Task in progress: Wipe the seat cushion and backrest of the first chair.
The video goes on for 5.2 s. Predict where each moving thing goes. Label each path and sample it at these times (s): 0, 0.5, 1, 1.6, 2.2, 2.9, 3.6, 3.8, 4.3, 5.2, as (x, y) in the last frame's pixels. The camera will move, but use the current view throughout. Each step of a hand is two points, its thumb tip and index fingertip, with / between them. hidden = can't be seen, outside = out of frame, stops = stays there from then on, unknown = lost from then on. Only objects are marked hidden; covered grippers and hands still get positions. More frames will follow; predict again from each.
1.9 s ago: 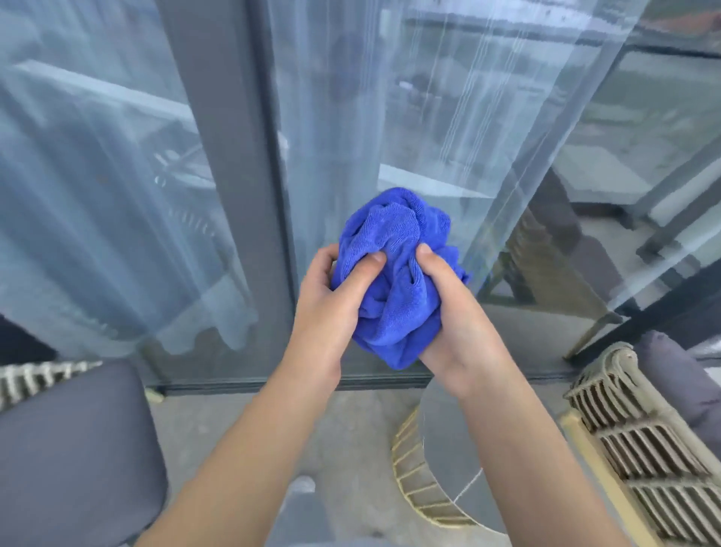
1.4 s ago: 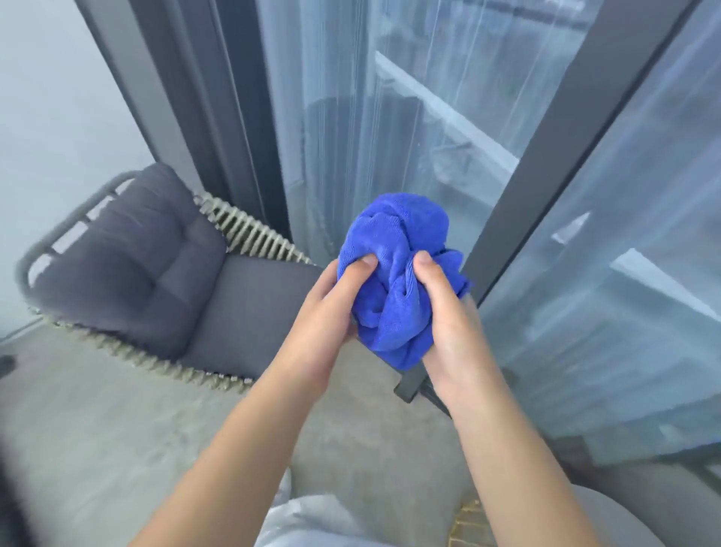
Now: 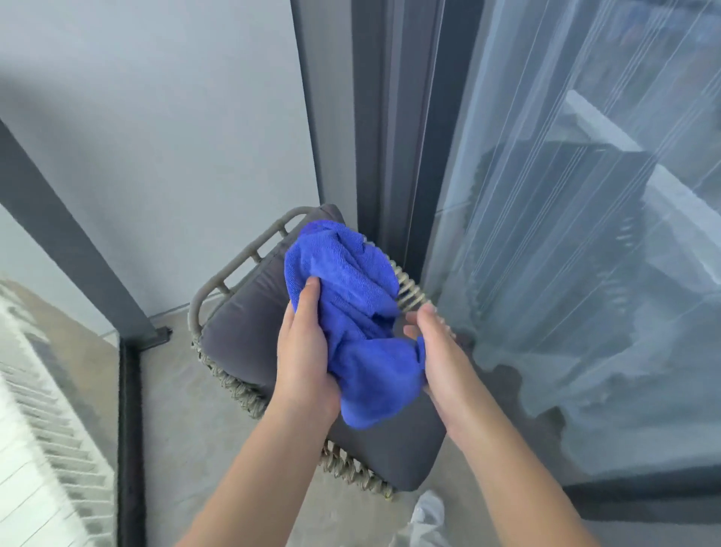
blue microfiber cloth: (354, 319) (384, 249) (359, 258) (324, 265) (317, 281) (375, 295) (421, 317) (397, 323) (353, 315) (349, 307)
gray tufted back cushion: (270, 310) (270, 310) (270, 310) (270, 310) (284, 288) (312, 295) (359, 338) (355, 344) (349, 349) (345, 348)
left hand: (322, 276)/(341, 275) (359, 236)/(375, 240) (340, 248)/(339, 266) (255, 235)/(265, 245) (274, 301)/(243, 287) (291, 306)/(280, 305) (320, 332)/(313, 330) (310, 343)/(302, 339) (294, 340)/(281, 345) (317, 316)/(299, 316)
right hand: (416, 299)/(395, 309) (434, 231)/(370, 253) (350, 259)/(334, 253) (322, 257)/(316, 251) (315, 275)/(314, 272) (372, 287)/(371, 283) (416, 313)/(414, 313) (393, 322)/(391, 321) (346, 320)/(350, 319) (343, 316)/(354, 313)

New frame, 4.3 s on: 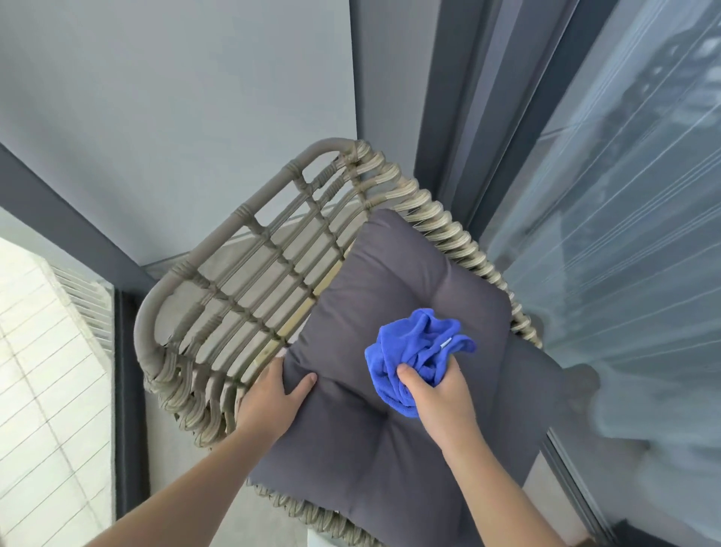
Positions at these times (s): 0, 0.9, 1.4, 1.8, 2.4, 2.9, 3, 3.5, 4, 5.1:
blue microfiber cloth: (415, 359) (398, 308) (397, 312) (396, 312) (386, 271) (354, 251) (356, 254) (359, 257) (404, 270) (507, 314)
gray tufted back cushion: (394, 378) (385, 356) stops
left hand: (312, 372)/(293, 373) (350, 322)/(322, 312) (346, 325)/(319, 313) (346, 325)/(320, 314) (345, 327)/(320, 316) (346, 327)/(322, 316) (346, 327)/(321, 316) (343, 324)/(320, 314) (349, 320)/(328, 301) (390, 320)/(364, 286)
right hand: (402, 369)/(407, 364) (389, 325)/(404, 316) (387, 328)/(400, 316) (385, 330)/(402, 312) (386, 291)/(392, 269) (337, 234)/(361, 253) (337, 244)/(359, 245) (338, 270)/(353, 246) (395, 274)/(404, 262) (502, 309)/(504, 309)

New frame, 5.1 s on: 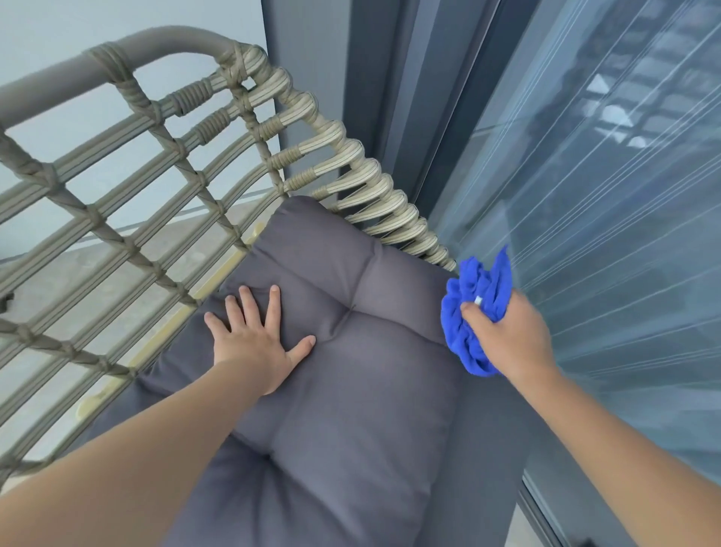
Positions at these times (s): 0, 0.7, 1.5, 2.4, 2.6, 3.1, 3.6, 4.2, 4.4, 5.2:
blue microfiber cloth: (477, 314) (421, 345) (381, 284) (364, 340) (445, 277) (455, 341) (387, 490) (200, 354) (45, 465) outside
left hand: (311, 333)/(271, 284) (313, 334)/(274, 287) (312, 335)/(272, 288) (307, 336)/(271, 288) (313, 334)/(272, 288) (313, 333)/(272, 287) (304, 334)/(268, 287) outside outside outside
right hand: (469, 307)/(472, 306) (399, 354)/(412, 342) (364, 288)/(377, 277) (364, 348)/(376, 343) (441, 278)/(457, 280) (450, 346)/(465, 355) (382, 522)/(384, 484) (198, 352)/(216, 341) (46, 454)/(83, 440) outside

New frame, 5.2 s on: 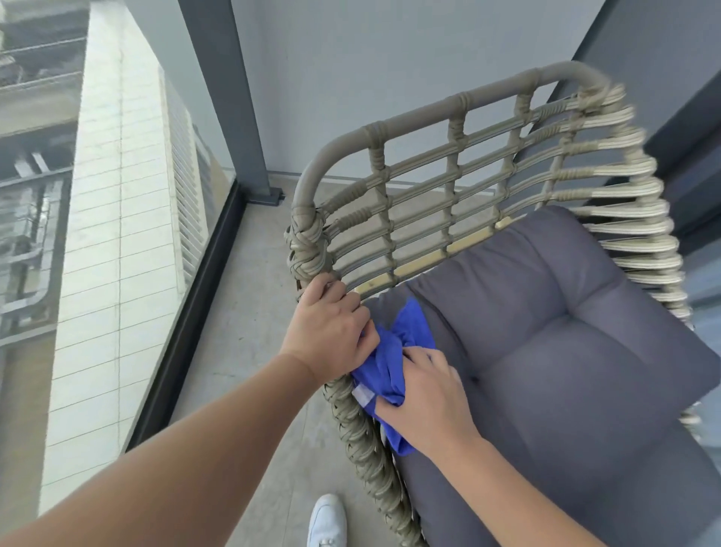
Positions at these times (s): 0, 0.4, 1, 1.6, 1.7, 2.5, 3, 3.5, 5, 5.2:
blue microfiber cloth: (392, 367) (383, 295) (396, 343) (448, 476) (451, 471) (411, 322) (510, 273) (541, 250) (431, 278) (404, 291)
left hand: (368, 309)/(348, 323) (368, 309)/(351, 321) (359, 311)/(341, 326) (378, 359)/(349, 370) (380, 358)/(352, 371) (377, 356)/(353, 369) (378, 355)/(356, 369) (377, 354)/(357, 368) (376, 358)/(357, 368) (376, 361)/(358, 370)
right hand: (372, 396)/(387, 364) (363, 313)/(376, 300) (372, 372)/(397, 352) (454, 530)/(453, 482) (456, 519)/(455, 473) (397, 352)/(416, 319) (506, 297)/(525, 275) (520, 276)/(548, 262) (423, 290)/(434, 284) (393, 312)/(407, 305)

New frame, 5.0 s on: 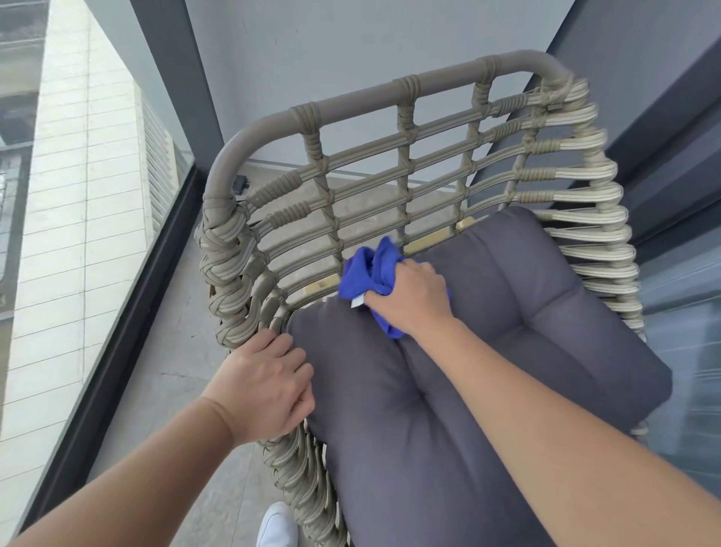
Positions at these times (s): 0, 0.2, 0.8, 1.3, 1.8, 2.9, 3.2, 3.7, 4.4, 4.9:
blue microfiber cloth: (379, 282) (347, 296) (461, 251) (348, 300) (391, 331) (451, 401) (377, 454) (483, 369) (384, 507) (408, 537)
right hand: (368, 295)/(382, 288) (334, 319)/(350, 311) (428, 263)/(458, 251) (324, 326)/(344, 316) (392, 371)/(398, 341) (446, 437)/(468, 423) (381, 508)/(380, 459) (483, 401)/(500, 383) outside/(385, 499) outside/(413, 524)

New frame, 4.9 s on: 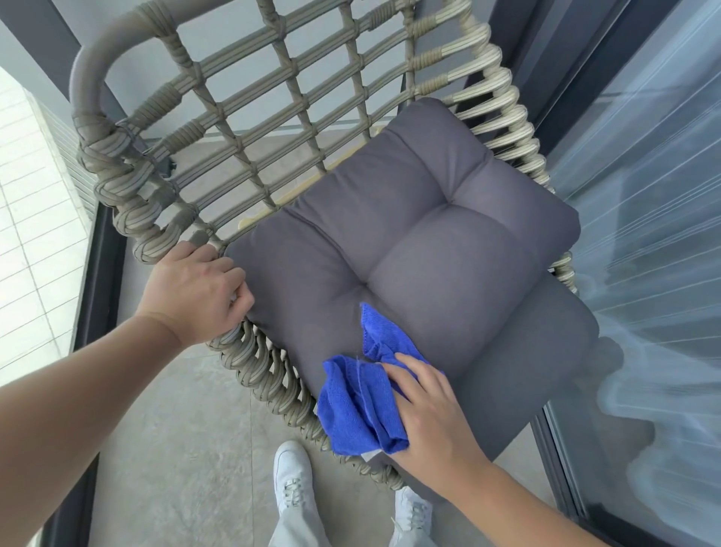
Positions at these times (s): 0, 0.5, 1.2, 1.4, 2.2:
blue microfiber cloth: (367, 389) (456, 302) (499, 276) (494, 273) (506, 282)
left hand: (239, 269)/(219, 292) (239, 271)/(218, 294) (242, 269)/(220, 293) (243, 270)/(220, 294) (380, 340)/(349, 291)
right hand: (376, 421)/(369, 378) (457, 348)/(463, 299) (487, 302)/(501, 282) (479, 299)/(499, 270) (502, 312)/(517, 288)

